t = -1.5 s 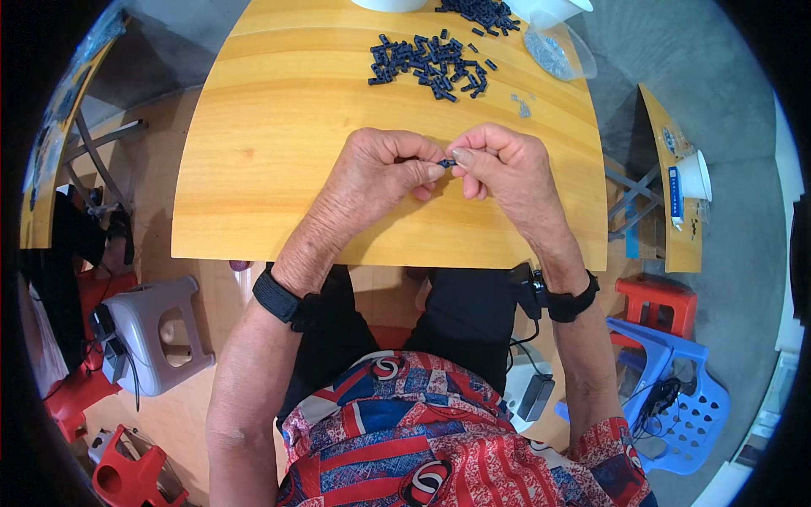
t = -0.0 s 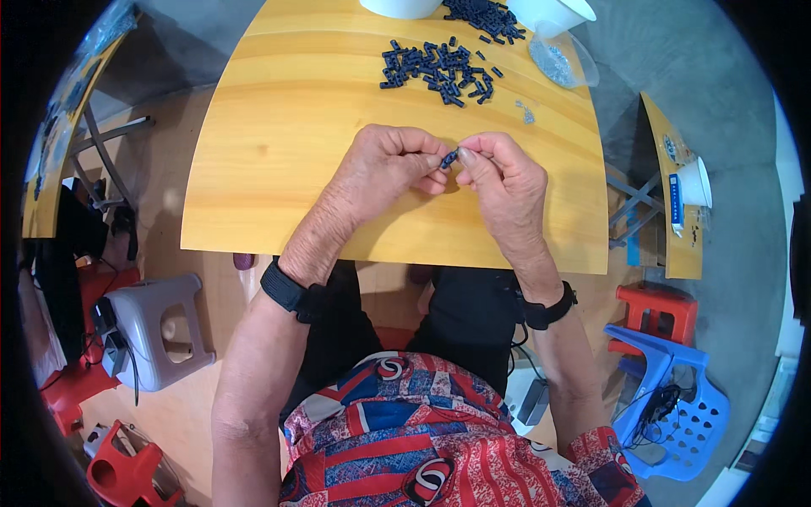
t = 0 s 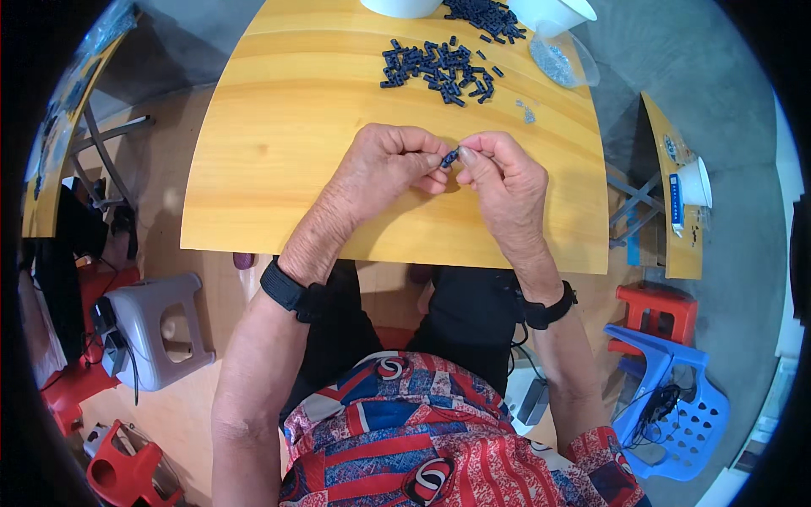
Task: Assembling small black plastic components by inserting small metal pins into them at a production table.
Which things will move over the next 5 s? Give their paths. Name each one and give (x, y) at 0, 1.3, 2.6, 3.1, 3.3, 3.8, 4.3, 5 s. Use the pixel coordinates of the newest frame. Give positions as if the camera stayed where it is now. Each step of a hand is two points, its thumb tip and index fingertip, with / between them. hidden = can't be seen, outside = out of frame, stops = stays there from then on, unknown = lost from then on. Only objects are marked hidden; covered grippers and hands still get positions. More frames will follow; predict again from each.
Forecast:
small black plastic assembly: (450, 158) (455, 164) (450, 166) hidden hidden hidden (448, 178) (454, 184)
left hand: (440, 155)/(448, 156) (451, 171)/(454, 165) (444, 172)/(451, 177) (433, 184)/(445, 191) (431, 188)/(443, 194) (430, 188)/(444, 193) (440, 182)/(445, 188) (446, 186)/(450, 186)
right hand: (466, 154)/(466, 150) (478, 164)/(473, 160) (460, 186)/(477, 178) (445, 197)/(465, 187) (441, 201)/(465, 192) (428, 203)/(455, 193) (450, 200)/(471, 187) (459, 198)/(471, 180)

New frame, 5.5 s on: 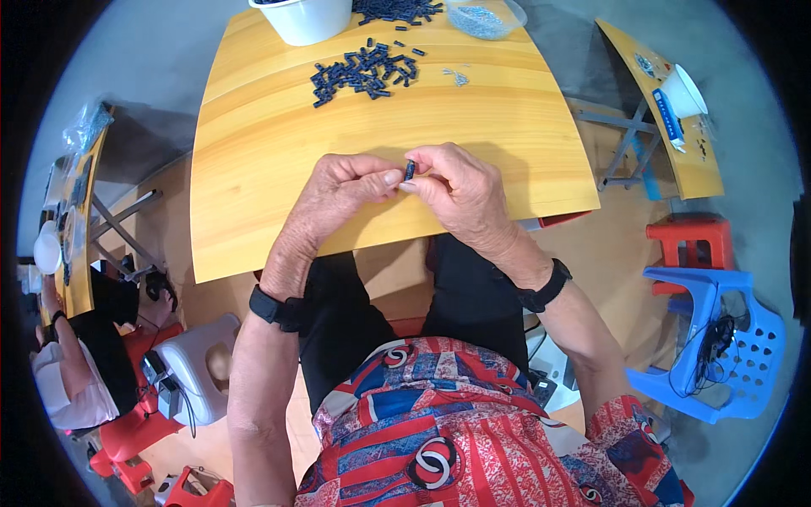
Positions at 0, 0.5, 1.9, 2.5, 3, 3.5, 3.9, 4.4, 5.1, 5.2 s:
small black plastic component: (399, 43) (399, 43) (399, 43) (399, 43) (399, 43) (398, 70) (396, 99) (403, 153) (394, 155) (393, 154)
left hand: (394, 174)/(400, 177) (393, 181)/(402, 184) (277, 146)/(282, 141) (286, 146)/(289, 142) (288, 144)/(292, 140) (288, 146)/(293, 142) (311, 138)/(320, 136) (386, 148)/(394, 148) (381, 155)/(391, 146) (378, 153)/(387, 141)
right hand: (417, 179)/(421, 161) (401, 188)/(413, 177) (601, 123)/(596, 118) (405, 36)/(408, 34) (432, 14)/(431, 14) (409, 27)/(412, 26) (397, 94)/(396, 84) (403, 154)/(401, 142) (422, 143)/(427, 129) (412, 150)/(414, 138)

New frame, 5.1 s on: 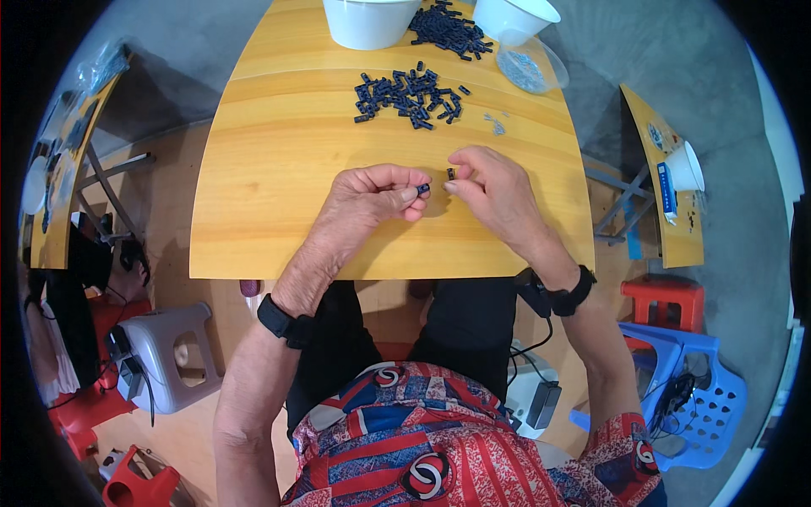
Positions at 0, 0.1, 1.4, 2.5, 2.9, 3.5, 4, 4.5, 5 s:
tiny metal pin: hidden hidden hidden (457, 189) (438, 188) (433, 182) hidden hidden hidden
right hand: (455, 185)/(462, 172) (448, 192)/(452, 180) (509, 109)/(511, 108) (464, 181)/(451, 186) (448, 181)/(442, 186) (439, 179)/(438, 182) (437, 183)/(439, 184) stops

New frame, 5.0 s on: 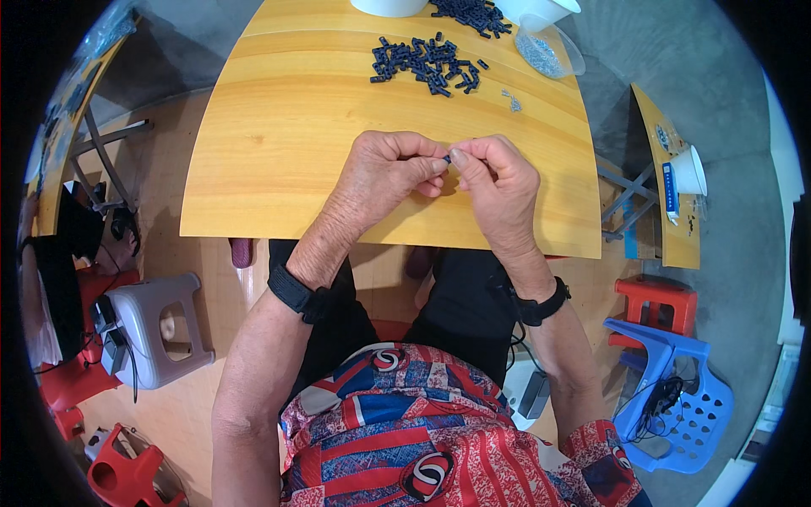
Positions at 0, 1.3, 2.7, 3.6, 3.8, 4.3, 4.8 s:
small black plastic component: (476, 142) (476, 142) (476, 142) (473, 152) (458, 153) (452, 150) (453, 147)
right hand: (457, 154)/(459, 155) (469, 168)/(468, 155) (522, 171)/(522, 163) (477, 145)/(467, 141) (465, 147)/(457, 142) stops

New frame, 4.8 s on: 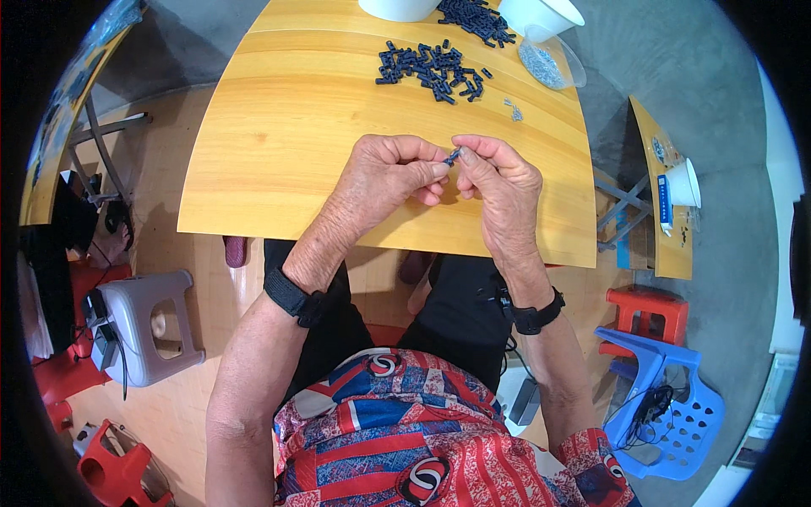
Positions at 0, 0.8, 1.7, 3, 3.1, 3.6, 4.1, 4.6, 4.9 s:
right hand: (464, 154)/(458, 143) (464, 157)/(460, 146) (466, 157)/(460, 151) (463, 155)/(460, 148) (463, 153)/(462, 150) (455, 151)/(455, 151) (453, 150)/(451, 152) (445, 176)/(458, 149) (446, 172)/(458, 152)

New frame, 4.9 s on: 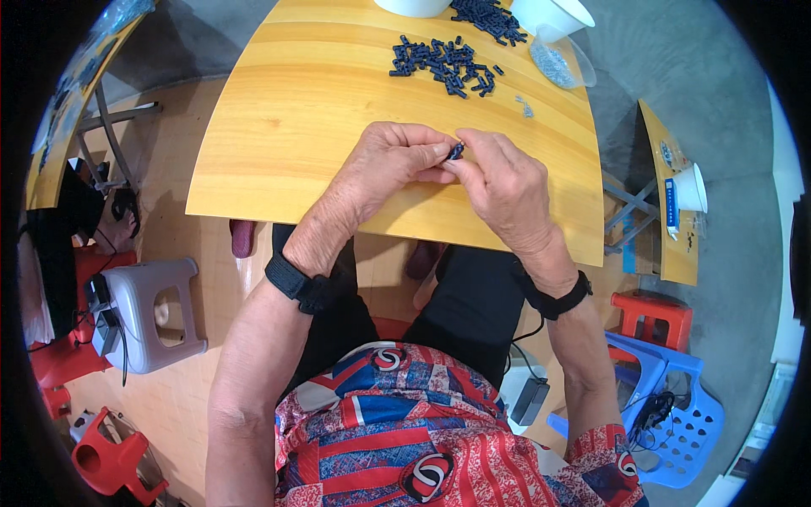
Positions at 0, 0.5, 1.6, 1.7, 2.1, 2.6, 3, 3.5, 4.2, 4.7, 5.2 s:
small black plastic component: (455, 152) (458, 150) (456, 158) (457, 158) (455, 174) (455, 169) (455, 165) (632, 214) hidden hidden hidden
small black plastic component: (459, 148) (461, 150) (458, 156) (459, 156) (456, 172) (456, 168) (457, 164) (632, 214) hidden hidden hidden
left hand: (446, 145)/(455, 149) (454, 154)/(459, 159) (451, 160)/(455, 172) (451, 162)/(455, 173) (450, 176)/(453, 185) (452, 172)/(454, 180) (447, 167)/(448, 183) (378, 84)/(386, 91) (362, 97)/(368, 99) (374, 98)/(379, 100) (379, 100)/(383, 104)
right hand: (458, 163)/(470, 143) (460, 162)/(468, 138) (460, 173)/(477, 167) (462, 172)/(478, 167) (460, 185)/(475, 179) (454, 184)/(471, 176) (457, 179)/(475, 171) (628, 223)/(632, 206) (620, 209)/(615, 204) (512, 98)/(512, 93) (495, 100)/(494, 103)

